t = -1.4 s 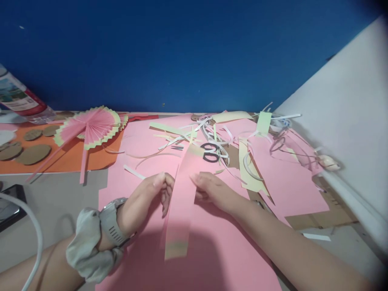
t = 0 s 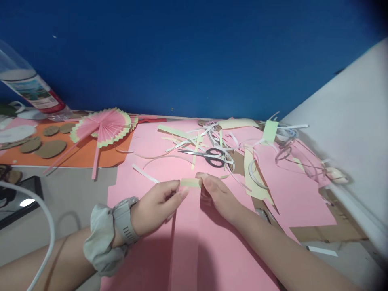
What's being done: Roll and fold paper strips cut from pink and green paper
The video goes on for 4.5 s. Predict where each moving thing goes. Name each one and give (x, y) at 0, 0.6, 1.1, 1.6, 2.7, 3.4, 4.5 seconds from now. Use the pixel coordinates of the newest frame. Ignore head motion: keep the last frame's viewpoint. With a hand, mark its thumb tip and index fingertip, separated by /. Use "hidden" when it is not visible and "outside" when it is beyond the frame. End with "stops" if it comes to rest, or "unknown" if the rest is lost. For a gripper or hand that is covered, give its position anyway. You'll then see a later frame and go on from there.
folded pink paper with green ends: (186, 237) (189, 207) (179, 200) (177, 196) (187, 199) (173, 168) (182, 164)
left hand: (188, 189)/(182, 203) (188, 190)/(192, 180) (177, 174)/(178, 178) (180, 182)/(181, 178) (179, 177)/(180, 193) (163, 166)/(154, 188) (157, 155)/(161, 150)
right hand: (198, 176)/(202, 192) (185, 186)/(185, 194) (180, 225)/(173, 186) (181, 203)/(176, 189) (185, 201)/(183, 201) (194, 173)/(203, 176) (202, 168)/(206, 194)

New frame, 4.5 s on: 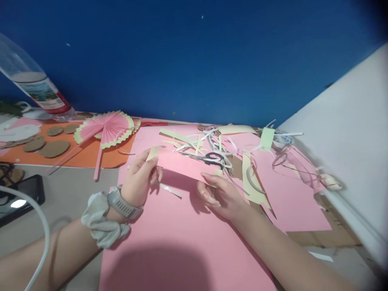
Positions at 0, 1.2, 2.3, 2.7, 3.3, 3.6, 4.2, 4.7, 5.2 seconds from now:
folded pink paper with green ends: (184, 167) (178, 180) (177, 174) (175, 175) (176, 177) (174, 179) (183, 211) (185, 212) (187, 179)
left hand: (160, 157)/(164, 153) (180, 174)/(188, 172) (167, 165)/(156, 181) (164, 165)/(162, 173) (170, 162)/(158, 190) (170, 163)/(156, 192) (184, 185)/(179, 202) (186, 188)/(172, 212) unknown
right hand: (202, 171)/(206, 196) (192, 185)/(187, 211) (194, 186)/(185, 186) (193, 188)/(186, 186) (195, 182)/(178, 174) (191, 180)/(173, 178) (186, 194)/(199, 207) (186, 194)/(201, 206) (203, 192)/(205, 189)

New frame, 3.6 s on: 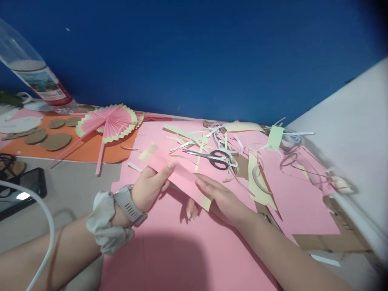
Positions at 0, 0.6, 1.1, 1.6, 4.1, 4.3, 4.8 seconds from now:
folded pink paper with green ends: (179, 177) (187, 211) (190, 212) (192, 178) (187, 167) stops
left hand: (175, 161)/(160, 190) (189, 184)/(183, 201) (191, 187)/(176, 211) unknown
right hand: (196, 179)/(177, 176) (191, 193)/(204, 207) (191, 194)/(206, 206) (208, 191)/(211, 189) (203, 175)/(210, 203) (203, 177)/(212, 203) (207, 179)/(220, 204)

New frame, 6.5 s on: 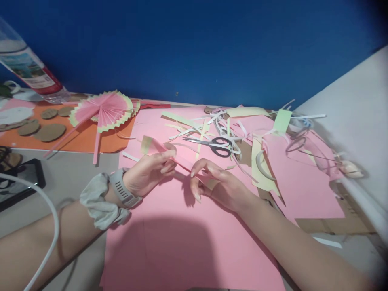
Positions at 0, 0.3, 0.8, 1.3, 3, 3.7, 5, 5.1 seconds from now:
folded pink paper with green ends: (181, 165) (179, 165) (179, 167) (191, 190) (182, 215) (162, 220) (167, 219) (169, 218)
left hand: (178, 152)/(172, 159) (180, 150)/(176, 159) (179, 151)/(179, 147) (196, 171)/(190, 175) (195, 179)/(194, 191) (191, 173)/(186, 205) (199, 187)/(192, 213) (198, 187)/(196, 207)
right hand: (205, 167)/(196, 176) (197, 173)/(187, 166) (192, 177)/(194, 176) (188, 178)/(193, 184) unknown

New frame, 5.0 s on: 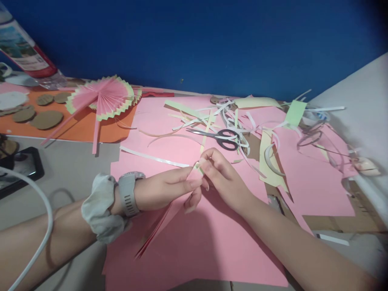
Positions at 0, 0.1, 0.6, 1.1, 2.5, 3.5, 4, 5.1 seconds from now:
folded pink paper with green ends: (170, 212) (172, 211) (166, 219) (183, 225) (177, 223) (181, 228) (186, 231) (202, 234)
left hand: (206, 180)/(197, 206) (205, 180)/(201, 200) (206, 176)/(202, 198) (204, 175)/(207, 206) (189, 174)/(189, 182) (193, 174)/(191, 184) (201, 174)/(192, 190) (209, 194)/(197, 199)
right hand: (202, 159)/(204, 164) (204, 157)/(205, 169) (204, 162)/(205, 181) (203, 168)/(206, 187) (196, 167)/(210, 181) (201, 165)/(210, 181) (205, 179)/(207, 195) (205, 183)/(205, 197)

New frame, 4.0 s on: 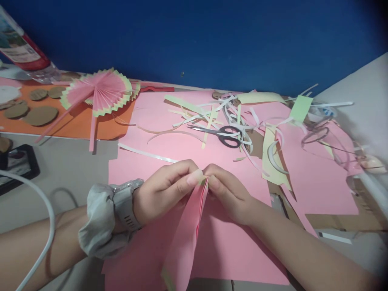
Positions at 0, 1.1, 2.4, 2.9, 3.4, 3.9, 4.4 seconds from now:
folded pink paper with green ends: (187, 233) (204, 236) (209, 236) (205, 226) (204, 230) (206, 238) (206, 236)
left hand: (203, 172)/(193, 190) (211, 194)/(198, 199) (210, 185)/(198, 192) (195, 172)/(190, 186) (196, 179)/(191, 187) (201, 188)/(200, 196) (203, 189)/(205, 199)
right hand: (207, 178)/(209, 194) (207, 182)/(207, 196) (205, 178)/(212, 191) (204, 166)/(215, 180) (200, 168)/(212, 181) (206, 183)/(216, 199) (215, 183)/(220, 200)

